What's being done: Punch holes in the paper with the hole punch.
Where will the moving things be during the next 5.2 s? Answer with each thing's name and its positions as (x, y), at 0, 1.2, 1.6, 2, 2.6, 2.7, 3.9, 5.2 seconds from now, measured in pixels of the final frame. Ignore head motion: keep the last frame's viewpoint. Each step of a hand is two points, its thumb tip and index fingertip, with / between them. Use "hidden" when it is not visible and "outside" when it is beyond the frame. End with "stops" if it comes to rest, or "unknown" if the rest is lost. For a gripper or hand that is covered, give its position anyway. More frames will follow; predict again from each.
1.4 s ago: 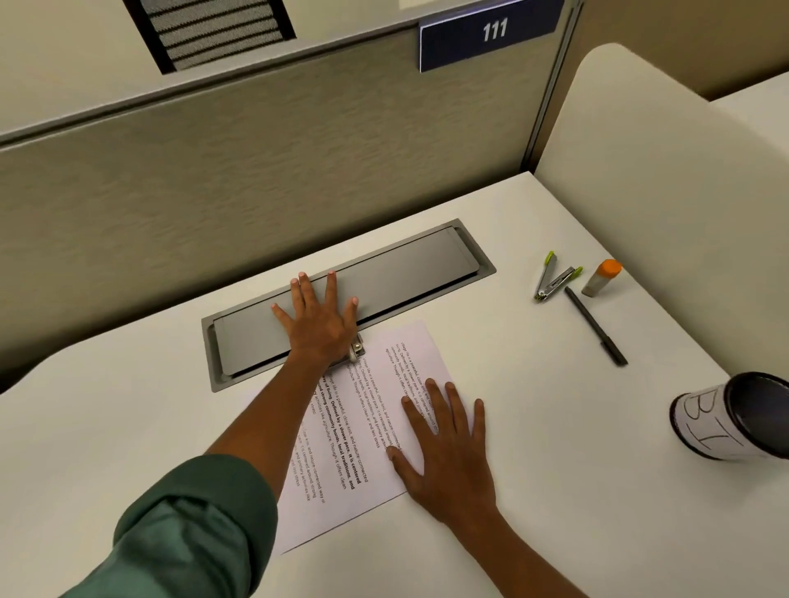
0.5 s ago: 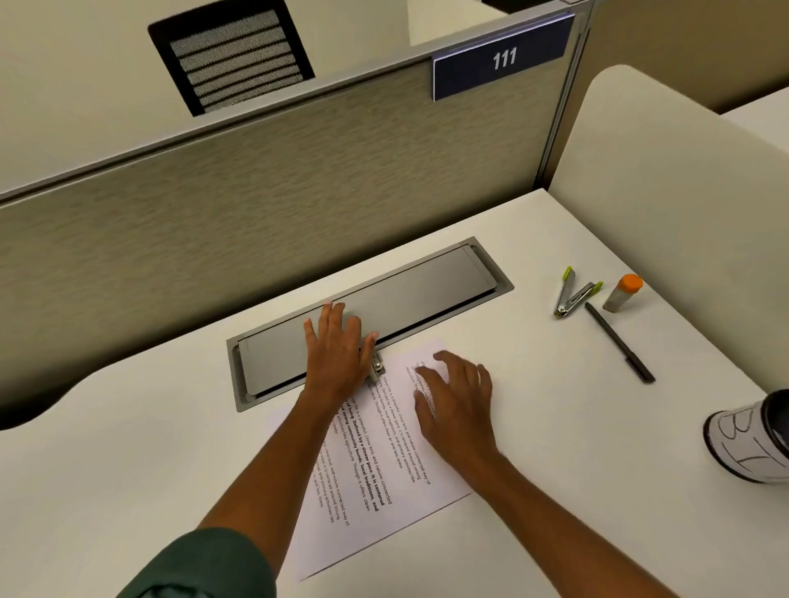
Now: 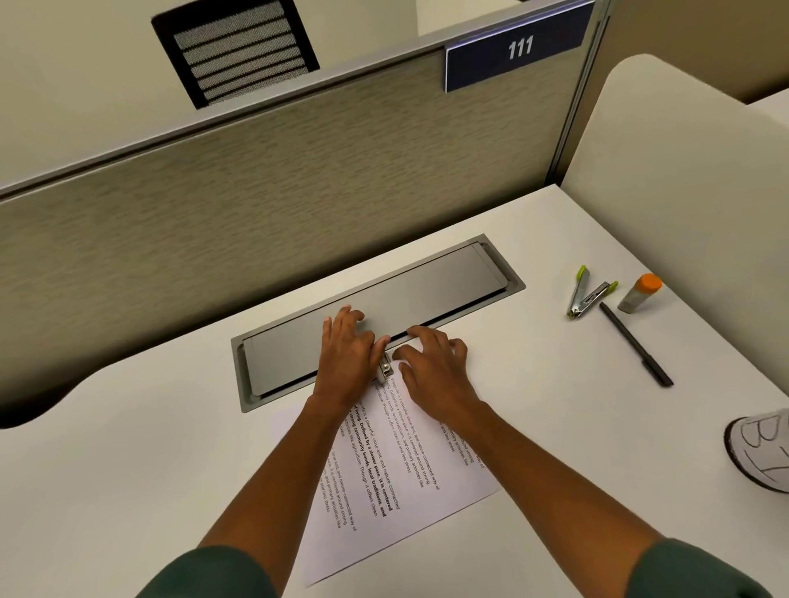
left hand: (384, 338)/(373, 351) (377, 339)/(369, 349) (377, 338)/(368, 348) (377, 339)/(371, 344) (378, 338)/(373, 345) (379, 338)/(374, 345) (383, 338)/(367, 336) (349, 397)/(334, 399)
right hand: (400, 362)/(398, 349) (411, 402)/(411, 388) (410, 406)/(409, 394) (411, 382)/(400, 372) (413, 377)/(401, 370) (412, 370)/(404, 365) (405, 358)/(397, 354) (383, 377)/(396, 364)

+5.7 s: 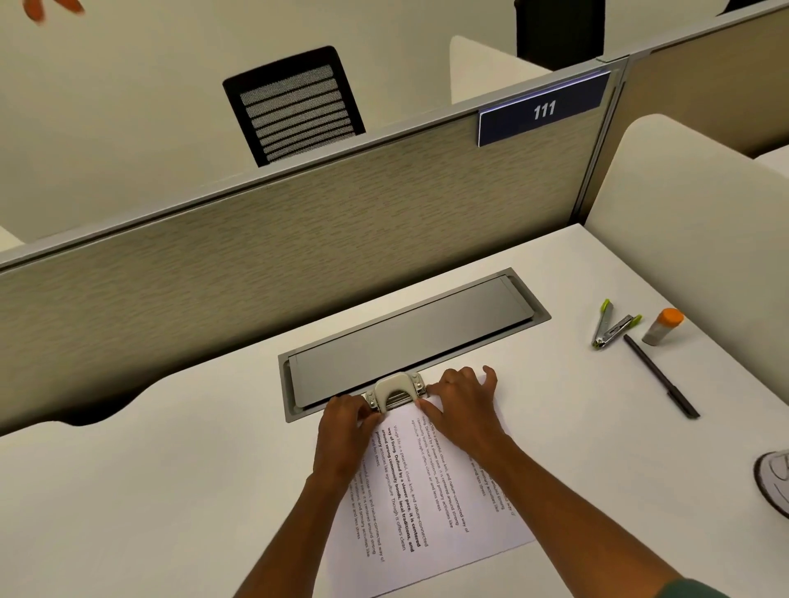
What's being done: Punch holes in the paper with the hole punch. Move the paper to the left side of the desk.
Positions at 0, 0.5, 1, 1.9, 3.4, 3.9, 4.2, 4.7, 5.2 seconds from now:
stack of printed paper: (417, 486) (428, 520) outside outside outside outside outside outside outside
left hand: (387, 413)/(378, 418) (381, 445)/(376, 448) (374, 524)/(370, 532) outside outside outside outside outside outside
right hand: (418, 397)/(432, 387) (447, 420)/(435, 402) (455, 479)/(439, 474) (354, 579)/(338, 570) outside outside outside/(372, 592) outside outside

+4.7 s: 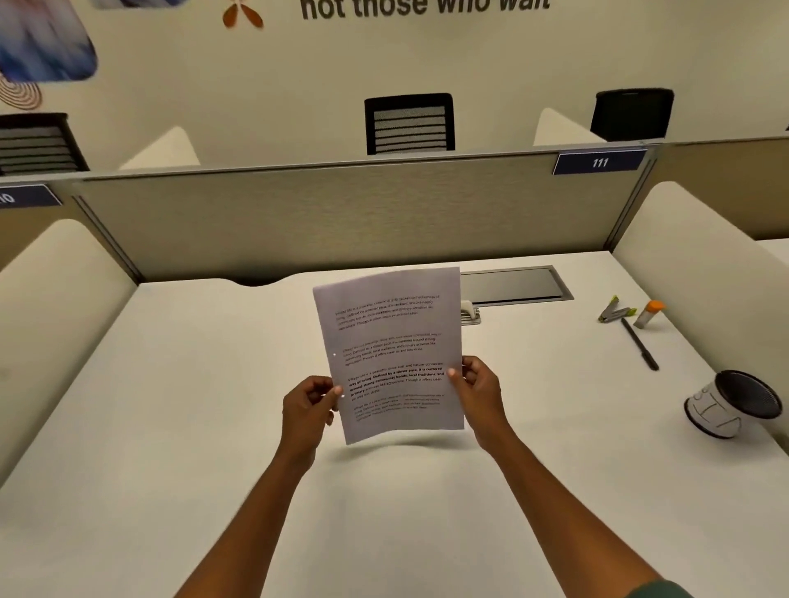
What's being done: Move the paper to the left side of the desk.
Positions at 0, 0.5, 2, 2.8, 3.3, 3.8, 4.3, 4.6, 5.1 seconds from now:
stack of printed paper: (394, 358) (397, 395) (389, 384) (388, 382) (392, 388) (391, 363) (391, 364) (390, 389) (390, 378)
left hand: (338, 391)/(339, 389) (345, 417)/(340, 415) (341, 404)/(337, 400) (335, 404)/(336, 407) (337, 407)/(340, 405) (332, 384)/(338, 389) (336, 395)/(333, 395) (332, 392)/(332, 400) (337, 391)/(338, 384)
right hand: (450, 368)/(449, 362) (443, 401)/(443, 392) (443, 396)/(440, 391) (442, 396)/(438, 388) (443, 402)/(440, 390) (449, 385)/(445, 379) (454, 387)/(453, 382) (455, 399)/(456, 395) (451, 390)/(450, 387)

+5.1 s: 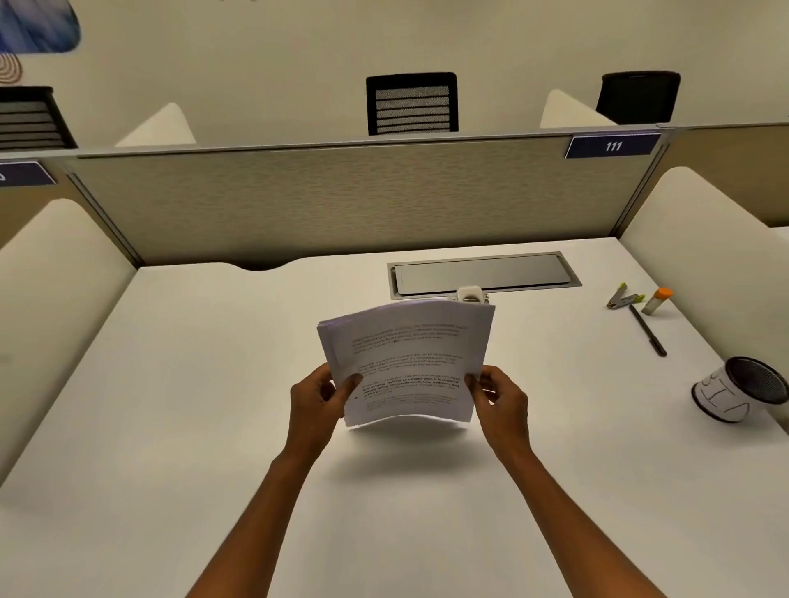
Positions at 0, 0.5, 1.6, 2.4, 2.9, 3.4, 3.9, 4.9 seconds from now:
stack of printed paper: (408, 364) (407, 364) (441, 273) (421, 371) (422, 370) (421, 365) (410, 357) (362, 329)
left hand: (354, 377)/(356, 370) (354, 378)/(352, 375) (370, 290)/(375, 292) (370, 391)/(371, 384) (367, 388)/(374, 388) (362, 386)/(374, 381) (356, 419)/(367, 420) (310, 391)/(319, 387)
right hand: (468, 376)/(468, 373) (470, 372)/(469, 363) (506, 286)/(502, 284) (474, 381)/(474, 371) (470, 387)/(466, 374) (472, 382)/(470, 375) (473, 415)/(466, 410) (430, 377)/(427, 366)

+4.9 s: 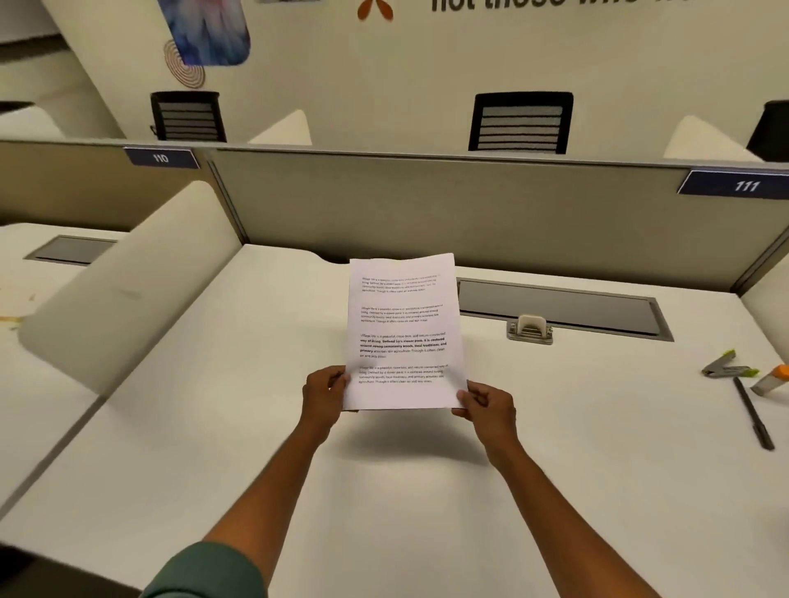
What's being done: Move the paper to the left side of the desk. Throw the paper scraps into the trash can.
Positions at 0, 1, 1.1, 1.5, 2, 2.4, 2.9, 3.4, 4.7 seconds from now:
stack of printed paper: (403, 333) (282, 318) (272, 318) (254, 310) (250, 292) (249, 285) stops
left hand: (344, 379)/(353, 377) (213, 352)/(218, 331) (205, 349)/(210, 329) (192, 334)/(200, 315) (193, 316)/(198, 306) (198, 308)/(199, 299) (201, 308)/(199, 301) (215, 302)/(205, 289) (413, 354)/(402, 317)
right hand: (461, 395)/(462, 384) (303, 364)/(317, 351) (292, 361)/(307, 346) (270, 344)/(286, 330) (259, 322)/(263, 311) (255, 315)/(259, 321) (257, 311)/(256, 313) (252, 306)/(277, 290) (464, 363)/(501, 334)

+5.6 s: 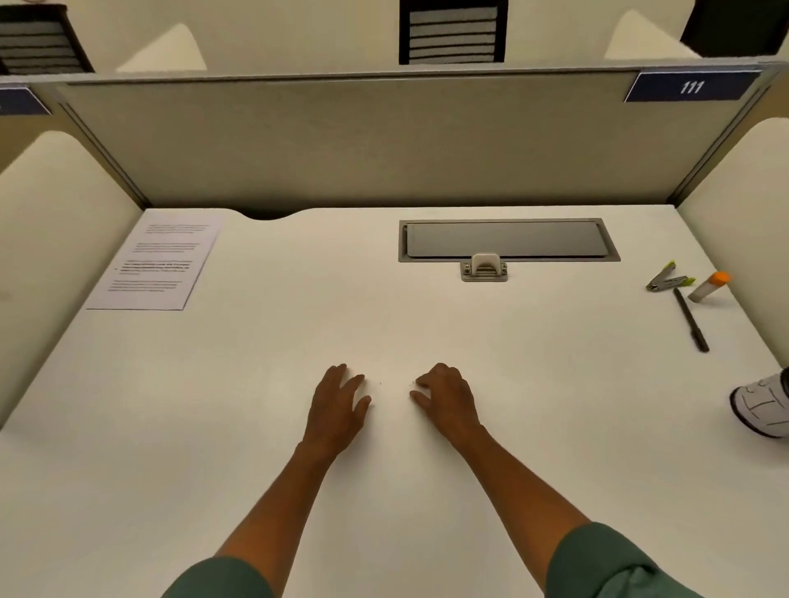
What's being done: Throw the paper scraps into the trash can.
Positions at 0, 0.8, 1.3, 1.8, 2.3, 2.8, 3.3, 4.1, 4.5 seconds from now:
tiny paper scraps: (412, 386) (406, 383) (409, 382) (405, 364) (357, 390) (347, 394) (336, 401) (342, 397) (340, 393)
left hand: (365, 397)/(358, 374) (375, 379)/(379, 377) (367, 379)/(376, 382) (370, 378)/(372, 379) (359, 387)/(357, 388) (337, 382)/(353, 382) (325, 387)/(343, 387) (325, 375)/(352, 382) (326, 371)/(351, 380)
right hand: (415, 391)/(419, 383) (414, 376)/(416, 380) (426, 396)/(420, 395) (407, 364)/(402, 369) (366, 392)/(357, 389) (422, 378)/(419, 373) (420, 376)/(420, 381) (357, 374)/(359, 378) (356, 381)/(350, 382)

